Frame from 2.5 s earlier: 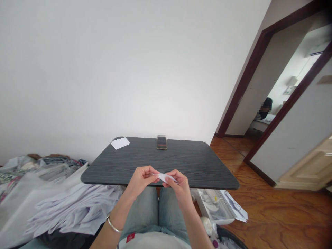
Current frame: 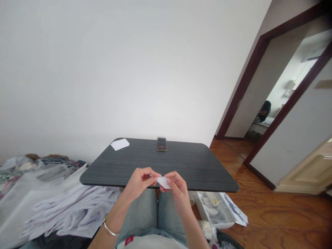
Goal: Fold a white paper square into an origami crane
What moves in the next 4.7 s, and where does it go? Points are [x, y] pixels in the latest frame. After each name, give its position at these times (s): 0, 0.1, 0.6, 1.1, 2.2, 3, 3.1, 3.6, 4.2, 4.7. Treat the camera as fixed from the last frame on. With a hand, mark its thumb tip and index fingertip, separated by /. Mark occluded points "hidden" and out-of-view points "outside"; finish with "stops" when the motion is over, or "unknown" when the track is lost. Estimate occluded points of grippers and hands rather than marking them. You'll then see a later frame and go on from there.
right hand: [166, 179]/[165, 179] [163, 182]/[164, 178] [164, 183]/[165, 185] [166, 182]/[166, 186] [167, 181]/[166, 184] [169, 182]/[167, 185] [169, 181]/[167, 185] [169, 181]/[168, 182] [166, 181]/[165, 186] [168, 179]/[164, 185]

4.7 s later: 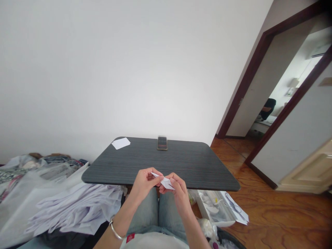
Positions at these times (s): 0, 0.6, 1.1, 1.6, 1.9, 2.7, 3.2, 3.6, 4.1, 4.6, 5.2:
left hand: [166, 177]/[163, 178] [165, 177]/[163, 177] [164, 177]/[162, 178] [164, 176]/[163, 174] [160, 174]/[161, 173] [161, 177]/[160, 177] [161, 175]/[159, 170] [162, 174]/[158, 167] [163, 175]/[160, 167] stops

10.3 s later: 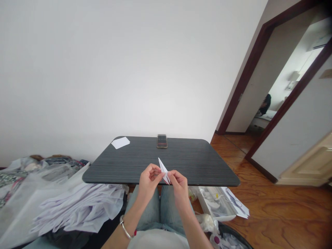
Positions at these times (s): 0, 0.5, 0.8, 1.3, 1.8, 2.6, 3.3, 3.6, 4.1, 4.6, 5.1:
folded white origami paper: [164, 172] [164, 172] [165, 174] [165, 175] [164, 176] [164, 173] [166, 174] [167, 174] [165, 174] [165, 174] [165, 179]
left hand: [165, 174]/[161, 172] [164, 173]/[163, 171] [166, 175]/[165, 173] [165, 177]/[166, 177] [166, 175]/[159, 175] [162, 173]/[162, 176] [164, 174]/[166, 175] [167, 177]/[168, 178] [164, 173]/[165, 173] [166, 175]/[166, 173] [166, 176]/[166, 176]
right hand: [169, 173]/[167, 180] [167, 173]/[167, 172] [166, 175]/[166, 173] [167, 176]/[167, 177] [167, 177]/[167, 180] [166, 175]/[167, 175] [167, 175]/[167, 175] [167, 176]/[170, 177] [166, 175]/[167, 175] stops

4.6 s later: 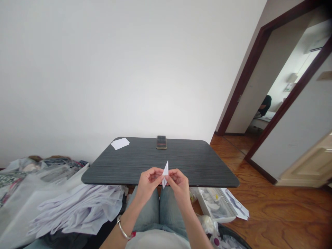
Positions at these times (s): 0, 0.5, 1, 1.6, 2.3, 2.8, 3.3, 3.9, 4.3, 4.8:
left hand: [166, 176]/[165, 173] [166, 177]/[166, 176] [166, 177]/[165, 179] [164, 175]/[158, 173] [165, 176]/[161, 168] [163, 174]/[159, 170] [164, 174]/[161, 176] [166, 176]/[165, 176] [166, 178]/[166, 175] [165, 177]/[167, 174]

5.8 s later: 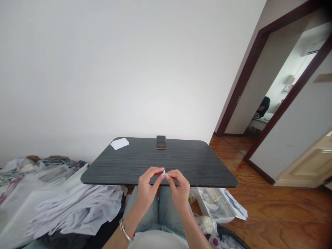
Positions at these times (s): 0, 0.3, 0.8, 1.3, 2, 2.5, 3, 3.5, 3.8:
left hand: [163, 176]/[164, 170] [163, 176]/[165, 174] [163, 177]/[162, 176] [162, 177]/[160, 177] [164, 173]/[162, 172] [165, 175]/[162, 178] [163, 174]/[161, 168] [164, 175]/[163, 174] [164, 174]/[162, 174]
right hand: [168, 176]/[165, 179] [168, 176]/[165, 179] [167, 178]/[164, 180] [163, 179]/[163, 173] [164, 177]/[164, 182] [168, 173]/[171, 173] [165, 175]/[165, 177] stops

